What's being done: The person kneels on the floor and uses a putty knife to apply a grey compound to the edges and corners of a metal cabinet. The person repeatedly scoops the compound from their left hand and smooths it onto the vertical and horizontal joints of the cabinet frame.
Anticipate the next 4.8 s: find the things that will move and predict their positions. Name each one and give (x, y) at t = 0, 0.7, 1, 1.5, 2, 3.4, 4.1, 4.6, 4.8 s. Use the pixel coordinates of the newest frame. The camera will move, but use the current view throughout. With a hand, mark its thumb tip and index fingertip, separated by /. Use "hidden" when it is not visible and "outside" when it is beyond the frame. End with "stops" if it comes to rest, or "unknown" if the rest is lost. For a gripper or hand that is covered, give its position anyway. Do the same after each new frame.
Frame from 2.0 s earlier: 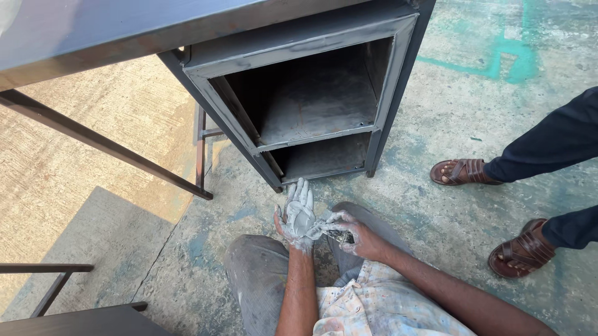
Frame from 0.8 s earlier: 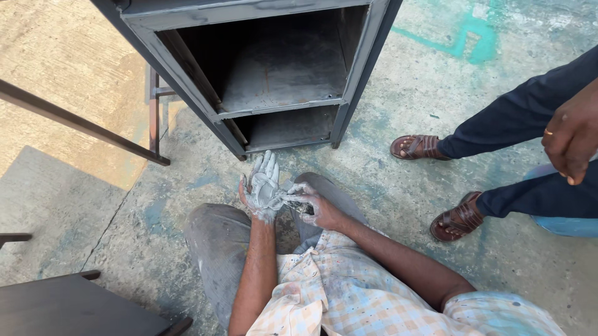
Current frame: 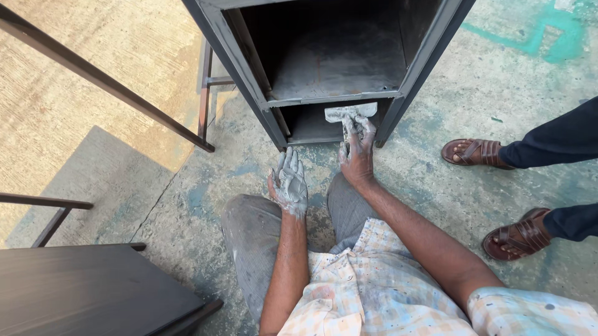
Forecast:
metal putty knife: (351, 116) (356, 109) (331, 111) (286, 188) (356, 158) (287, 141) (297, 146) (268, 126) (299, 122)
left hand: (270, 172)/(284, 152) (264, 178)/(278, 159) (254, 186)/(265, 166) (252, 186)/(268, 163) (290, 173)/(322, 152) (248, 182)/(265, 157) (246, 184)/(254, 159) stops
right hand: (343, 150)/(348, 121) (335, 128)/(363, 115) (309, 129)/(340, 121) (299, 203)/(284, 183) (373, 173)/(372, 165) (302, 163)/(299, 150) (330, 148)/(320, 136) (295, 131)/(288, 118) (324, 124)/(319, 112)

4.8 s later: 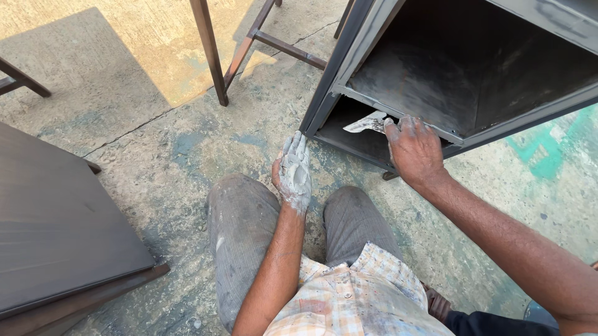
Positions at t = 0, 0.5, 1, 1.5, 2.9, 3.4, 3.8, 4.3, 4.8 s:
metal putty knife: (369, 123) (379, 178) (395, 144) (377, 138) (346, 134) (373, 128) (346, 109) (342, 165) (331, 196)
left hand: (278, 156)/(290, 134) (328, 159)/(355, 151) (277, 157)/(293, 137) (278, 160)/(291, 143) (274, 163)/(286, 146) (275, 165)/(286, 148) (272, 168)/(284, 151) (313, 167)/(319, 164) (311, 167)/(325, 171)
right hand: (395, 138)/(394, 124) (396, 198)/(395, 183) (381, 167)/(393, 155) (377, 161)/(388, 139) (355, 160)/(367, 140) (362, 141)/(369, 131) (337, 122)/(349, 111) (361, 177)/(354, 165) (355, 200)/(341, 195)

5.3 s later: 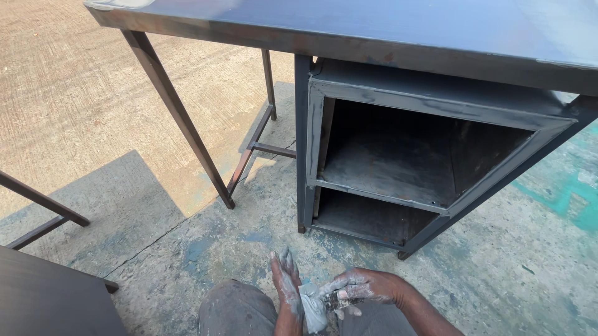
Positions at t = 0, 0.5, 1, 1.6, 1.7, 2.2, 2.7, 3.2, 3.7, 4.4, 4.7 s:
metal putty knife: (320, 308) (306, 290) (340, 240) (322, 284) (327, 290) (322, 267) (320, 264) (312, 193) (319, 193) (310, 201) (315, 249)
left hand: (272, 254)/(282, 249) (268, 258)/(293, 232) (301, 252)/(319, 241) (295, 240)/(311, 244) (286, 243)/(298, 245) (280, 249)/(301, 235) (267, 253)/(279, 251) (269, 250)/(274, 247) (272, 250)/(279, 247) (275, 237)/(283, 235) (282, 227)/(289, 225)
right hand: (338, 293)/(328, 288) (326, 317)/(307, 286) (350, 258)/(344, 239) (340, 277)/(330, 263) (344, 276)/(334, 261) (345, 285)/(337, 259) (335, 264)/(329, 246) (333, 220)/(320, 207) (338, 220)/(326, 208) (332, 228)/(322, 217) (331, 243)/(328, 228)

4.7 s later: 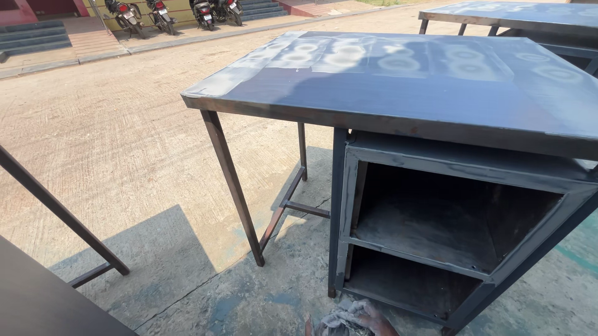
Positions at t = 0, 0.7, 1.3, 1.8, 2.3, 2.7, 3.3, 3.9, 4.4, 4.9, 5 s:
metal putty knife: (341, 319) outside (340, 287) (350, 290) (336, 286) (340, 287) (331, 319) (341, 248) (340, 262) (337, 284) (337, 295)
left hand: (307, 290)/(314, 290) (315, 304)/(321, 301) (270, 307)/(277, 303) (272, 312)/(279, 303) (271, 314)/(279, 304) (274, 314)/(281, 306) (252, 314)/(275, 287) (252, 315)/(272, 294) (250, 319)/(271, 296) (253, 332)/(271, 310) (257, 335)/(271, 316)
right hand: (358, 313)/(354, 296) outside (360, 318)/(345, 301) (369, 326)/(355, 305) (355, 314)/(344, 302) (361, 316)/(349, 303) (341, 335)/(340, 305) (325, 278)/(337, 254) (327, 289)/(335, 266) (323, 312)/(333, 290) (322, 319)/(331, 295)

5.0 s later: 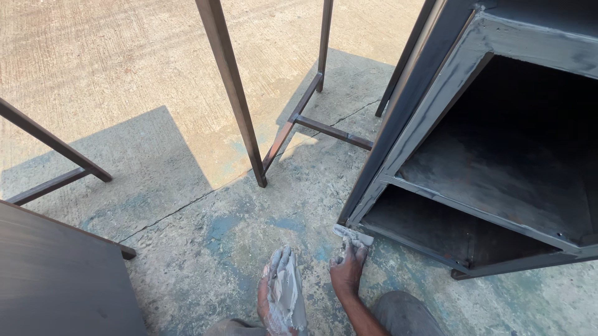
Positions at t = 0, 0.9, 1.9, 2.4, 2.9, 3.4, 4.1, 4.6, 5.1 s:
metal putty knife: (353, 237) (382, 190) (344, 280) (382, 205) (358, 222) (311, 274) (380, 215) (359, 236) (341, 278)
left hand: (260, 274)/(276, 254) (258, 252)/(283, 227) (259, 252)/(281, 223) (264, 251)/(283, 228) (266, 255)/(284, 235) (269, 253)/(295, 240) (267, 251)/(288, 232) (274, 254)/(292, 238) (321, 256)/(331, 251)
right hand: (333, 260)/(346, 237) (379, 223)/(383, 193) (356, 308)/(353, 280) (348, 243)/(370, 210) (341, 258)/(354, 228) (339, 310)/(332, 273) (372, 254)/(386, 224) (368, 265)/(363, 242) (360, 291)/(352, 278)

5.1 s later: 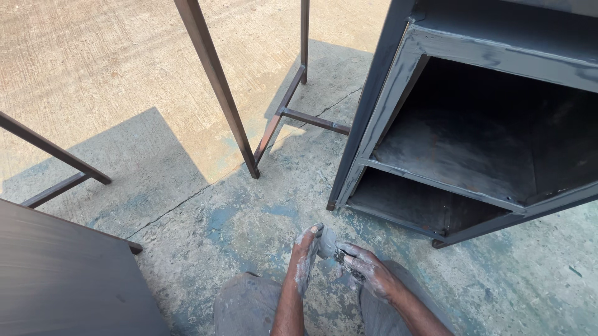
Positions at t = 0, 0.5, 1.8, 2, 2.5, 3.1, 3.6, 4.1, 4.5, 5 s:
metal putty knife: (330, 246) (335, 245) (474, 273) (494, 242) (497, 225) (471, 231) (458, 243) (452, 238) (460, 231) (389, 295)
left hand: (310, 228)/(320, 224) (284, 231)/(311, 219) (349, 233)/(361, 226) (340, 230)/(351, 222) (338, 229)/(346, 225) (331, 227)/(339, 221) (333, 227)/(339, 220) (327, 231)/(331, 225) (332, 230)/(336, 223) (360, 239)/(393, 235)
right hand: (346, 256)/(340, 246) (346, 275)/(338, 246) (491, 317)/(482, 281) (524, 288)/(504, 255) (526, 271)/(507, 244) (493, 270)/(477, 246) (483, 278)/(466, 255) (474, 266)/(460, 251) (487, 262)/(471, 247) (398, 322)/(395, 287)

